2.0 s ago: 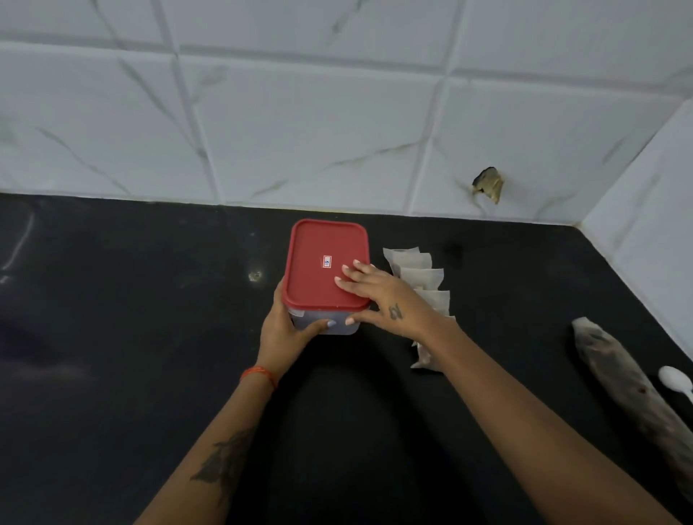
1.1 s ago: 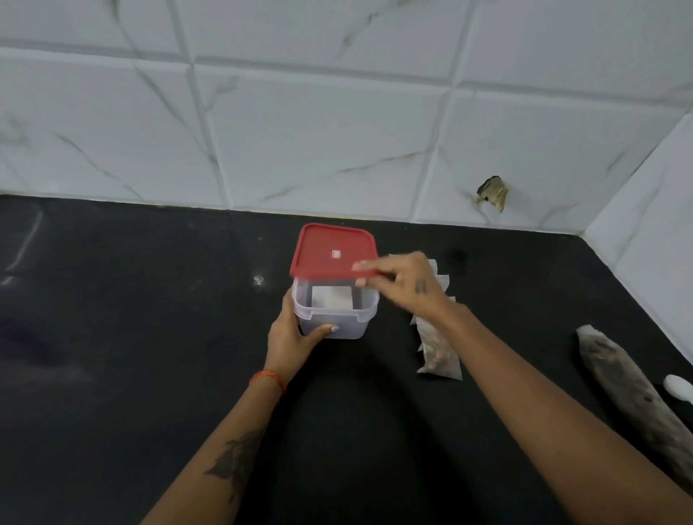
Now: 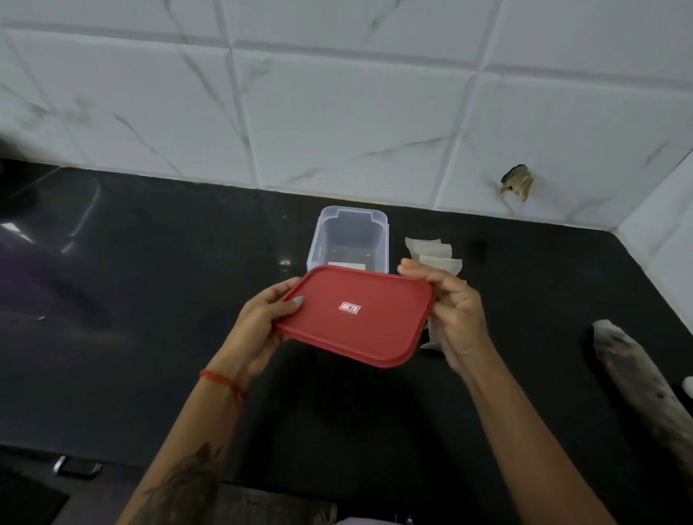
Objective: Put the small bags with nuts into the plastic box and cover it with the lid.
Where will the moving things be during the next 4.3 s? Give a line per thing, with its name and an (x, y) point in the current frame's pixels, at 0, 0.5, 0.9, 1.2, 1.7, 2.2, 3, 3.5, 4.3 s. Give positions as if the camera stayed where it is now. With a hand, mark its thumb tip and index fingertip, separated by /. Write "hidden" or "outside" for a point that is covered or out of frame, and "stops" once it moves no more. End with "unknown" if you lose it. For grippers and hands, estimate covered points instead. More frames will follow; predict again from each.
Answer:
red plastic lid: (352, 312) (332, 360) (330, 366) stops
large long bag of nuts: (650, 392) (650, 392) (650, 392) (650, 392) (650, 392) (656, 409) (625, 359) (438, 273) (351, 239)
left hand: (302, 303)/(308, 284) (282, 352)/(276, 325) (281, 367)/(284, 337) (317, 352)/(312, 326) (578, 348)/(570, 297) (623, 411)/(644, 351) (559, 306)/(575, 282) (399, 237)/(411, 228) (345, 222)/(343, 222)
right hand: (416, 303)/(405, 273) (377, 361)/(389, 323) (376, 370)/(376, 327) (373, 351)/(371, 324) (607, 336)/(611, 305) (657, 412)/(675, 405) (628, 343)/(597, 327) (425, 266)/(417, 236) (347, 244)/(353, 238)

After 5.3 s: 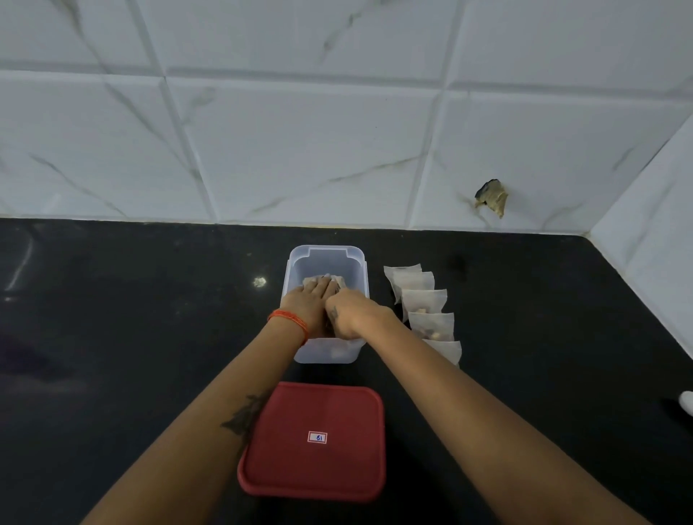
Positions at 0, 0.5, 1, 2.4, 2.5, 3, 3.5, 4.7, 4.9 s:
large long bag of nuts: (324, 303) (331, 311) (344, 321) stops
small bag of nuts: (446, 355) (446, 355) (440, 371) (389, 283) (357, 268) (328, 280) (325, 286) (331, 276) (331, 276)
pair of small nut bags: (429, 316) (429, 316) (429, 316) (429, 316) (429, 316) (429, 316) (429, 316) (424, 308) (423, 301)
left hand: (338, 322)/(337, 271) (345, 290)/(352, 276) (434, 355)/(421, 317) (376, 268)/(381, 292) (340, 254)/(347, 273) (317, 273)/(297, 241) (336, 293)/(323, 260) (419, 332)/(408, 308) (419, 318)/(414, 308)
right hand: (339, 318)/(329, 305) (350, 287)/(346, 284) (462, 346)/(462, 330) (402, 275)/(397, 286) (367, 258)/(366, 269) (342, 274)/(344, 252) (332, 292)/(324, 257) (434, 322)/(442, 306) (434, 312)/(440, 299)

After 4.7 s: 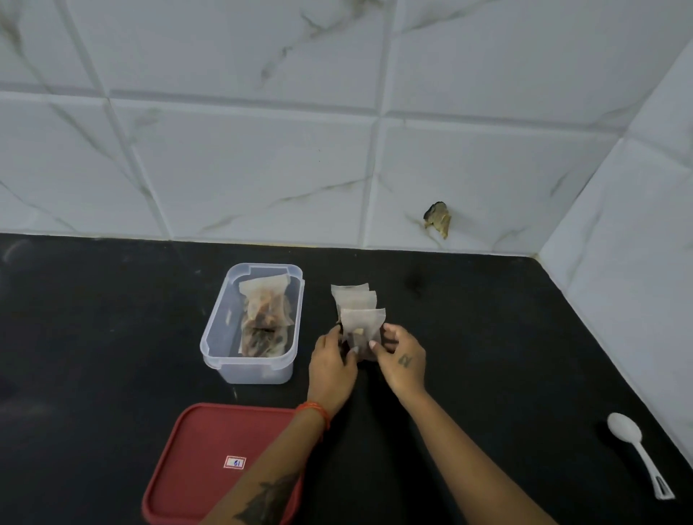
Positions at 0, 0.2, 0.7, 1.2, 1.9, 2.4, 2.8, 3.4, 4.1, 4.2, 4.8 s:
pair of small nut bags: (362, 327) (361, 320) (360, 318) (280, 286) (267, 330) (267, 327) (261, 333) stops
small bag of nuts: (350, 293) (350, 293) (350, 293) (350, 293) (350, 293) (350, 293) (350, 293) (356, 303) (270, 317) (265, 323) (268, 333)
left hand: (354, 352)/(346, 327) (355, 337)/(352, 327) (350, 323)/(346, 325) (263, 289)/(257, 275) (261, 336)/(255, 300) (257, 337)/(263, 301) (328, 272)/(322, 239) (347, 309)/(341, 293) (257, 314)/(255, 289) (255, 323)/(256, 303) (261, 331)/(265, 301)
right hand: (371, 341)/(381, 325) (371, 332)/(379, 318) (369, 318)/(375, 318) (289, 286)/(310, 273) (266, 337)/(258, 297) (266, 339)/(249, 307) (329, 264)/(329, 241) (370, 311)/(366, 300) (281, 324)/(283, 295) (278, 329)/(274, 313) (274, 339)/(271, 306)

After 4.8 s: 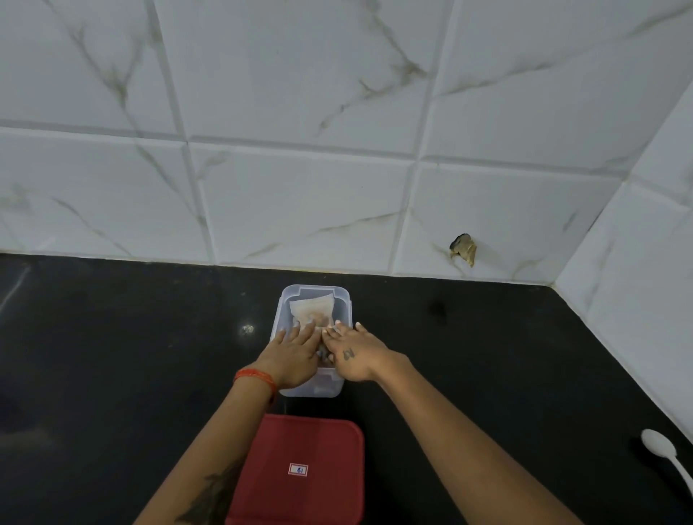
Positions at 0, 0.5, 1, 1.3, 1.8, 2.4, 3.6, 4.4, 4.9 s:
red plastic lid: (298, 471) (298, 471) (298, 471) (310, 471) (332, 363) (311, 313) (314, 331) (319, 339) (306, 329)
left hand: (316, 347)/(316, 320) (290, 343)/(291, 316) (263, 438)/(250, 410) (265, 433)/(255, 404) (280, 326)/(270, 301) (272, 277)/(280, 268) (315, 288)/(307, 266) (327, 301)/(323, 282) (328, 337)/(330, 309)
right hand: (330, 354)/(323, 324) (348, 348)/(342, 322) (348, 433)/(369, 409) (352, 437)/(368, 409) (392, 336)/(396, 317) (355, 316)/(356, 316) (342, 319)/(355, 300) (330, 305)/(339, 285) (327, 328)/(339, 304)

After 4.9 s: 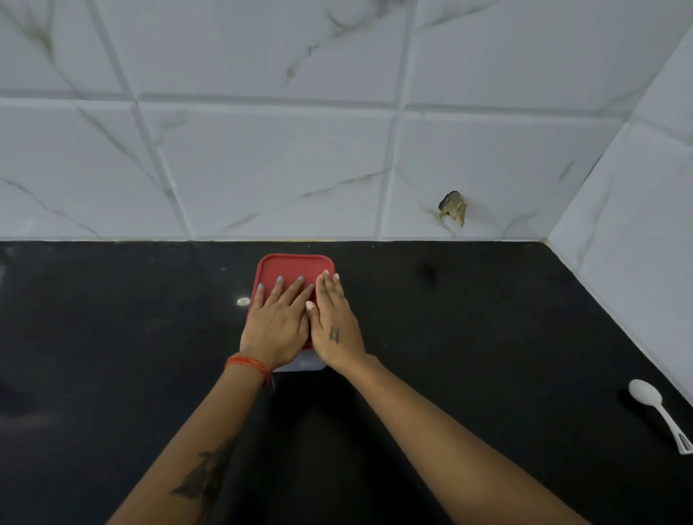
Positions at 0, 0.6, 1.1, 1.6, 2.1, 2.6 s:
red plastic lid: (292, 301) (270, 294) stops
white plastic spoon: (659, 410) (659, 410) (660, 407) (629, 390) (451, 331) (386, 331)
left hand: (310, 310)/(312, 280) (477, 310)/(476, 290) (651, 412)/(628, 380) (626, 402)/(619, 374) (449, 342)/(450, 328) (381, 340)/(382, 327)
right hand: (309, 300)/(322, 274) (492, 318)/(483, 298) (678, 409)/(680, 396) (633, 398)/(629, 388) (451, 341)/(450, 330) (390, 339)/(387, 328)

